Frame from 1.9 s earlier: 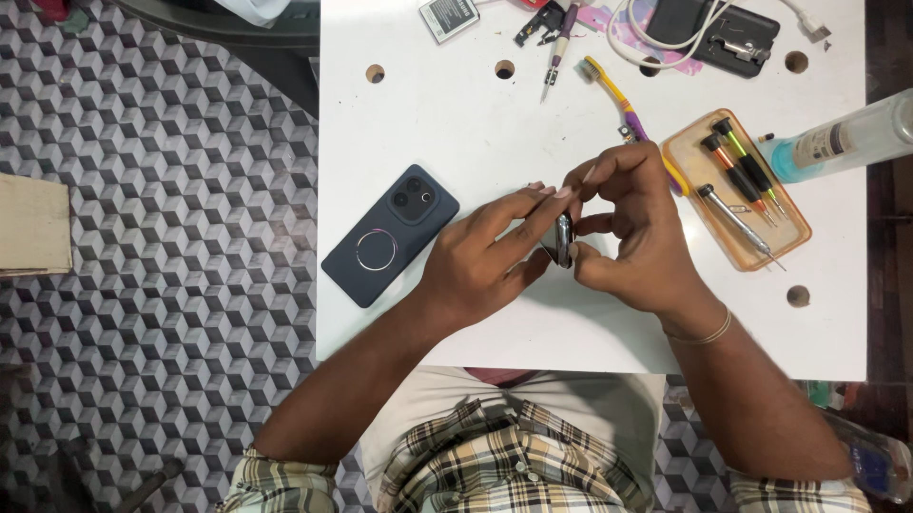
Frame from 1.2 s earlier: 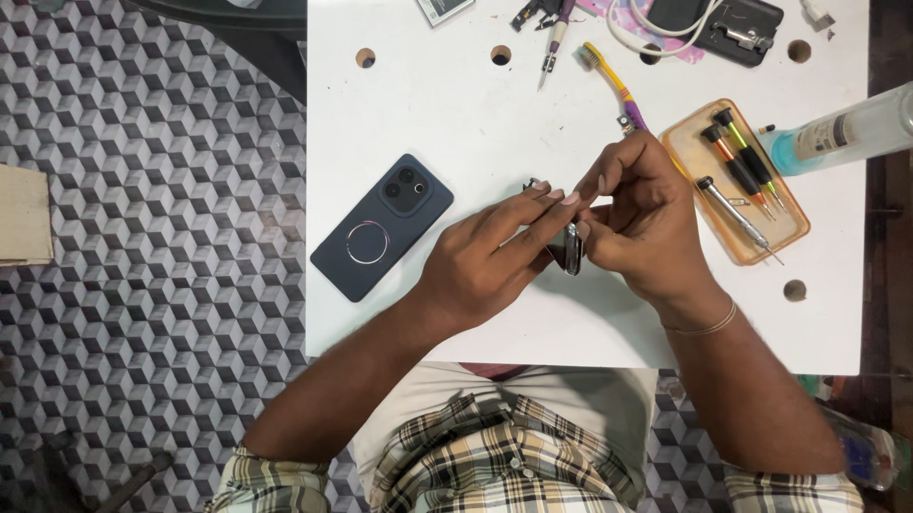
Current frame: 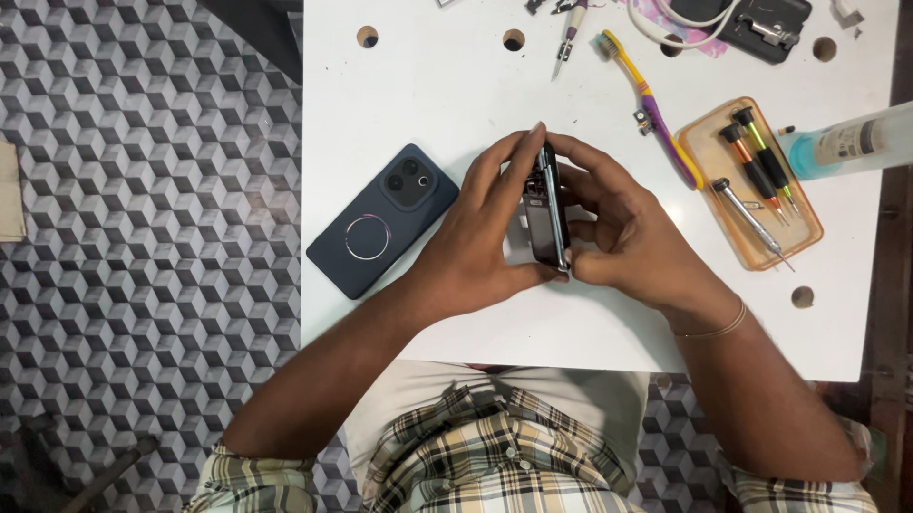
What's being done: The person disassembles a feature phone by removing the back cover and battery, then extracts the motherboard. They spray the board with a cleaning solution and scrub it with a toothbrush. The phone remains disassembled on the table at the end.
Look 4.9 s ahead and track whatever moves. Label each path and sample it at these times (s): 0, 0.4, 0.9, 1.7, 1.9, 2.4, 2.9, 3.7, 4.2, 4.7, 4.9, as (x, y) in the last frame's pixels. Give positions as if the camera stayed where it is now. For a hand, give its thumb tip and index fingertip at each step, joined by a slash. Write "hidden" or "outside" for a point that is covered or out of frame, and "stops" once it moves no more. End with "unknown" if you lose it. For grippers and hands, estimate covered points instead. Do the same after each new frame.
black keypad feature phone: (546, 208) (553, 217) (560, 230) (568, 249) (569, 240) (545, 220) (543, 238) (517, 191) (519, 188) (515, 194) (515, 195)
black phone back cover: (561, 208) (568, 215) (577, 227) (591, 247) (581, 237) (557, 215) (565, 232) (525, 194) stops
left hand: (558, 279)/(536, 125) (563, 291)/(542, 141) (571, 303)/(554, 155) (574, 326)/(577, 176) (576, 312)/(569, 170) (545, 267)/(537, 160) (563, 283)/(544, 189) (527, 212)/(509, 134) (522, 213)/(504, 133) stops
right hand: (576, 265)/(551, 142) (570, 250)/(557, 153) (574, 247)/(582, 176) (594, 224)/(603, 186) (595, 219)/(609, 176) (553, 237)/(573, 180) (549, 256)/(580, 202) (545, 259)/(534, 159) (539, 237)/(531, 161) (540, 231)/(527, 163) (538, 228)/(527, 163)

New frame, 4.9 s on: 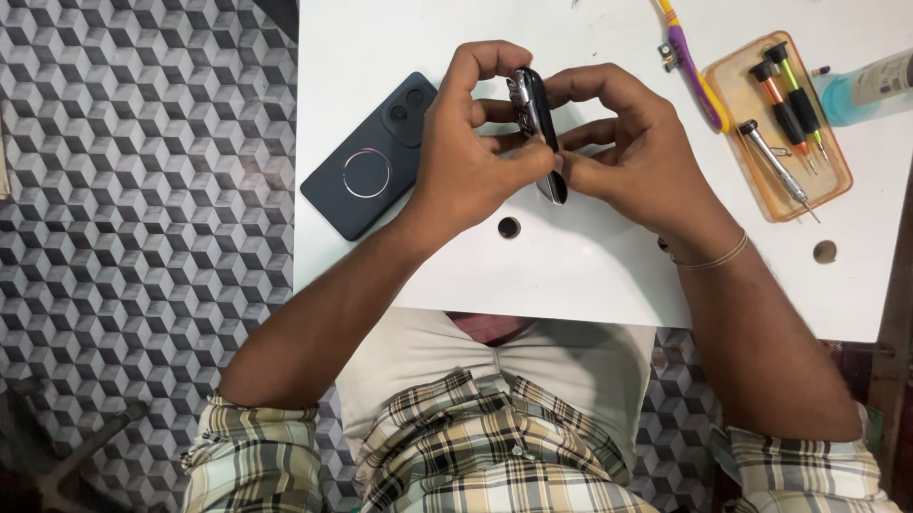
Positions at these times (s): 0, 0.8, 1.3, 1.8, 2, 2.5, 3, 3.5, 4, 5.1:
black keypad feature phone: (538, 130) (527, 124) (515, 126) (519, 125) (523, 114) (529, 99) (523, 102) (526, 106) (557, 113) (562, 124)
black phone back cover: (546, 130) (536, 124) (525, 129) (526, 122) (529, 111) (535, 98) (528, 99) (533, 103) hidden (560, 121)
left hand: (549, 152)/(525, 61) (533, 130)/(524, 59) (519, 126)/(526, 63) (534, 151)/(495, 31) (532, 144)/(492, 28) (543, 143)/(497, 24) (531, 141)/(491, 24) (550, 159)/(499, 14) (566, 165)/(522, 28) (542, 141)/(565, 90)
right hand: (559, 167)/(552, 95) (566, 197)/(536, 87) (566, 194)/(523, 109) (564, 190)/(536, 104) (566, 184)/(545, 104) (576, 163)/(561, 101) (580, 165)/(553, 111) (572, 171)/(567, 121) (563, 171)/(581, 89) (597, 127)/(600, 90)

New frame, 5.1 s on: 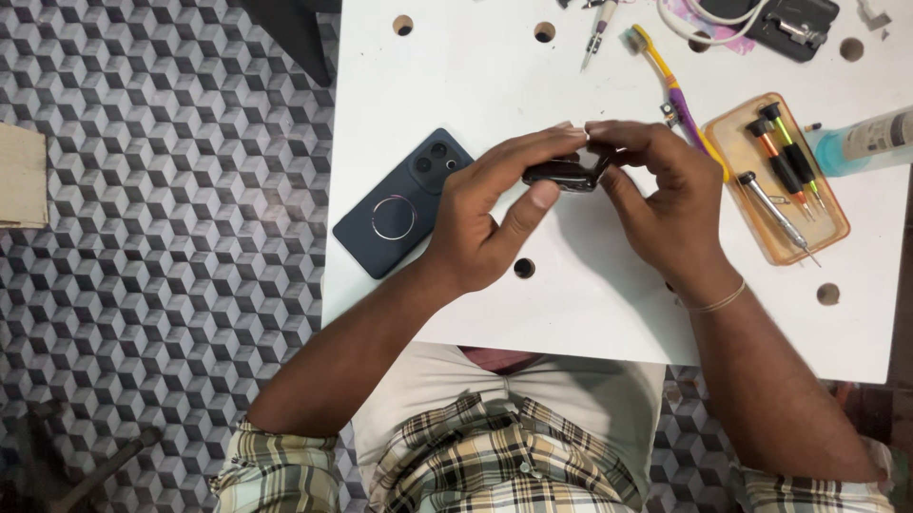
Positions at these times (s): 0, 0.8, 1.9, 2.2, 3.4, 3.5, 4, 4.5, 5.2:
black keypad feature phone: (568, 171) (591, 170) (613, 150) (617, 148) (611, 159) (615, 165) (578, 143) stops
black phone back cover: (566, 168) (591, 163) (628, 137) (633, 145) (652, 177) (659, 183) (615, 135) (608, 124) (608, 126)
left hand: (551, 189)/(571, 143) (578, 218)/(578, 146) (569, 223)/(549, 161) (451, 274)/(419, 230) (582, 258)/(553, 175) (608, 211)/(584, 125) (576, 178)/(562, 90) (573, 205)/(561, 95) (569, 223)/(554, 104)
right hand: (600, 172)/(602, 139) (621, 154)/(596, 129) (651, 144)/(659, 115) (652, 116)/(640, 106) (639, 145)/(618, 89) (630, 152)/(617, 90) (592, 214)/(610, 86) (585, 225)/(602, 94) (578, 213)/(597, 116)

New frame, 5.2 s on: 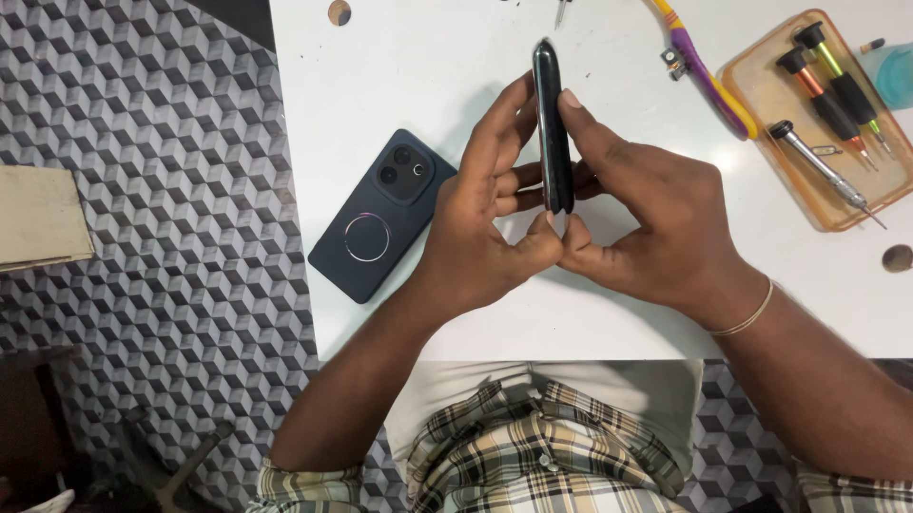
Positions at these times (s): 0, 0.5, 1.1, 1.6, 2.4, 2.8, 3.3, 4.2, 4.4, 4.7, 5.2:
black keypad feature phone: (549, 128) (524, 145) (496, 130) (520, 140) (556, 158) (522, 134) (493, 121) (492, 129) (495, 143) (528, 139) (543, 166)
black phone back cover: (564, 134) (593, 164) (642, 124) (617, 134) (617, 134) (617, 134) (629, 116) (582, 93) (575, 97) (588, 106) (588, 106)
red phone battery: hidden (535, 171) (506, 153) (527, 155) (570, 177) (574, 159) (629, 119) (562, 99) (562, 113) (558, 87) (558, 87)
black inner phone frame: hidden (523, 143) (496, 130) (520, 140) (556, 158) (522, 134) (493, 121) (492, 129) (495, 143) (528, 139) (543, 166)
left hand: (557, 226)/(515, 87) (524, 207)/(498, 94) (497, 147)/(491, 104) (503, 156)/(509, 108) (536, 177)/(535, 113) (505, 148)/(510, 94) (477, 140)/(476, 84) (475, 150)/(480, 95) (487, 156)/(494, 101) (495, 140)/(519, 92) (500, 163)/(534, 101)
right hand: (565, 215)/(565, 102) (587, 182)/(582, 99) (661, 117)/(672, 87) (557, 197)/(549, 157) (598, 142)/(579, 123) (572, 204)/(573, 113) (667, 159)/(610, 136) (615, 143)/(571, 92) (609, 130)/(600, 54) (550, 241)/(569, 93) (546, 258)/(578, 102)

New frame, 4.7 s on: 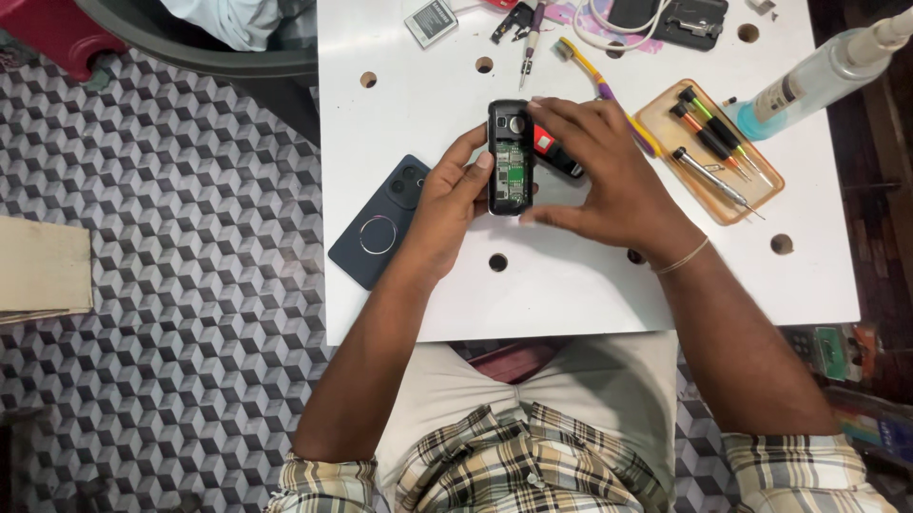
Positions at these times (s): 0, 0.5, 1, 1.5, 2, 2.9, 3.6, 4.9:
black keypad feature phone: (511, 157) (521, 162) (523, 164) (527, 165) (529, 169) (529, 173) (535, 190) (535, 206)
black inner phone frame: (511, 157) (521, 162) (523, 164) (527, 165) (529, 169) (529, 173) (535, 190) (535, 206)
left hand: (488, 154)/(504, 127) (492, 162)/(514, 127) (483, 165)/(509, 123) (500, 177)/(510, 121) (487, 173)/(517, 125) (487, 176)/(517, 134) (487, 199)/(520, 147) (489, 230)/(538, 180)
right hand: (529, 223)/(536, 111) (526, 234)/(540, 106) (530, 243)/(565, 119) (535, 241)/(554, 117) (543, 263)/(580, 92) (534, 248)/(605, 78) (554, 268)/(620, 103) (543, 271)/(623, 149)

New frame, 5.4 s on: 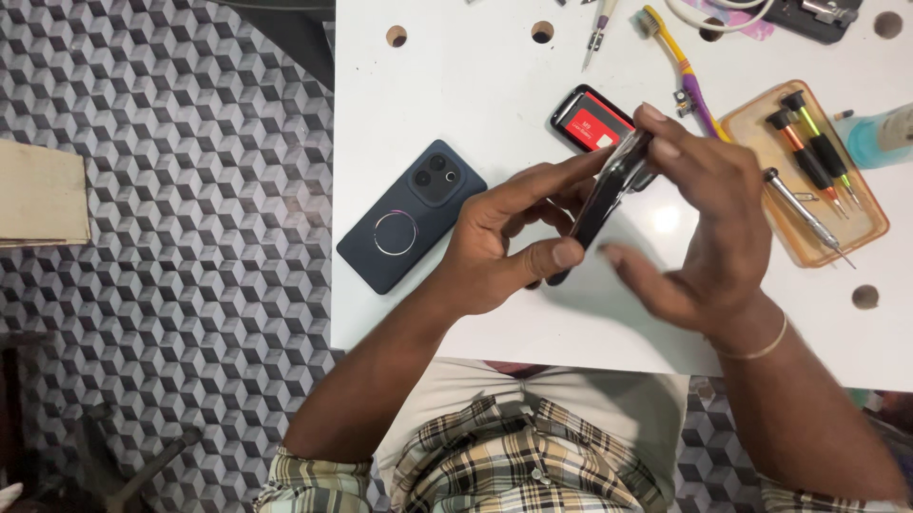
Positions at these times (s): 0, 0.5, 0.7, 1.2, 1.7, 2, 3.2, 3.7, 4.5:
black keypad feature phone: (601, 204) (575, 202) (574, 202) (566, 176) (561, 148) (564, 149) (570, 158) (559, 153) (542, 139)
black inner phone frame: (603, 205) (575, 202) (574, 202) (566, 176) (564, 148) (568, 149) (575, 158) (567, 153) (591, 129)
left hand: (578, 257)/(585, 171) (546, 190)/(587, 165) (537, 178)/(577, 197) (532, 161)/(572, 175) (538, 170)/(558, 126) (557, 189)/(554, 116) (567, 199)/(559, 120) (562, 182)/(549, 121) (539, 164)/(537, 110)
right hand: (588, 246)/(656, 141) (586, 187)/(629, 142) (573, 196)/(628, 145) (580, 180)/(620, 129) (557, 231)/(573, 205) (560, 230)/(568, 206) (568, 235)/(582, 217) (562, 221)/(582, 212) (614, 171)/(623, 176)

